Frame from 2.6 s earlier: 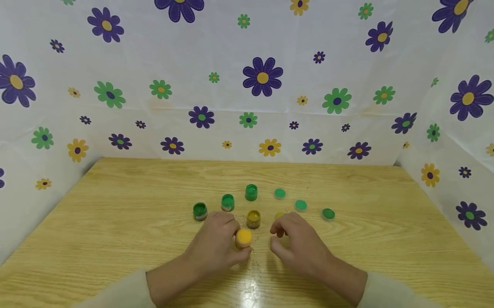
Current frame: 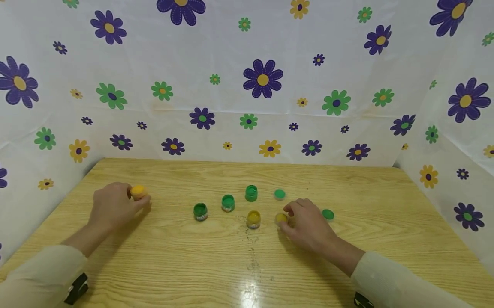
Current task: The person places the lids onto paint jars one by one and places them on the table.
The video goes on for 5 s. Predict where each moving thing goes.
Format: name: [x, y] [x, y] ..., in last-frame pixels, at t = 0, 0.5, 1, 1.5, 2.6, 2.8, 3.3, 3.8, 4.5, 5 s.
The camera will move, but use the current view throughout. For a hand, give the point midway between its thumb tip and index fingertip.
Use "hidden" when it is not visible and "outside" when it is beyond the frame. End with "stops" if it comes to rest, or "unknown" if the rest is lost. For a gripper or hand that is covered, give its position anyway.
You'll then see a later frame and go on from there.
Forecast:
left hand: [139, 198] [132, 196] [134, 198] [136, 184] [188, 202] [199, 207] [224, 213] [235, 214] [245, 214] [246, 220]
right hand: [274, 214] [271, 214] [269, 215] [270, 218] [269, 216] [269, 216] [268, 217] [265, 219] [264, 221] [263, 222]

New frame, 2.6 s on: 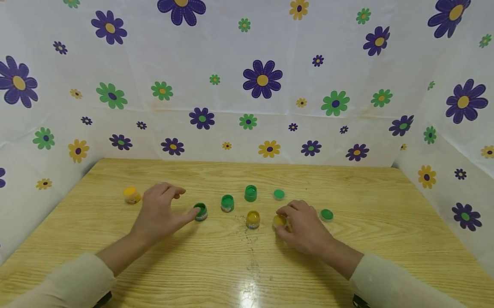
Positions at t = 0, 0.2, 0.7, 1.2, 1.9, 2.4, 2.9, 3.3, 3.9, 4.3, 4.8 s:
ochre yellow paint jar: [252, 220] [252, 220] [252, 220] [252, 220] [252, 219] [252, 219] [250, 226] [249, 236] [251, 244] stops
ochre yellow jar lid: [279, 222] [278, 221] [277, 220] [275, 222] [273, 224] [273, 225] [273, 225] [267, 229] [260, 236] stops
left hand: [188, 202] [199, 207] [224, 213] [235, 214] [245, 214] [245, 220] [242, 227] [243, 235] [244, 242] stops
right hand: [268, 216] [268, 216] [267, 216] [265, 219] [263, 221] [263, 222] [262, 222] [256, 225] [249, 231] [248, 234] [249, 235]

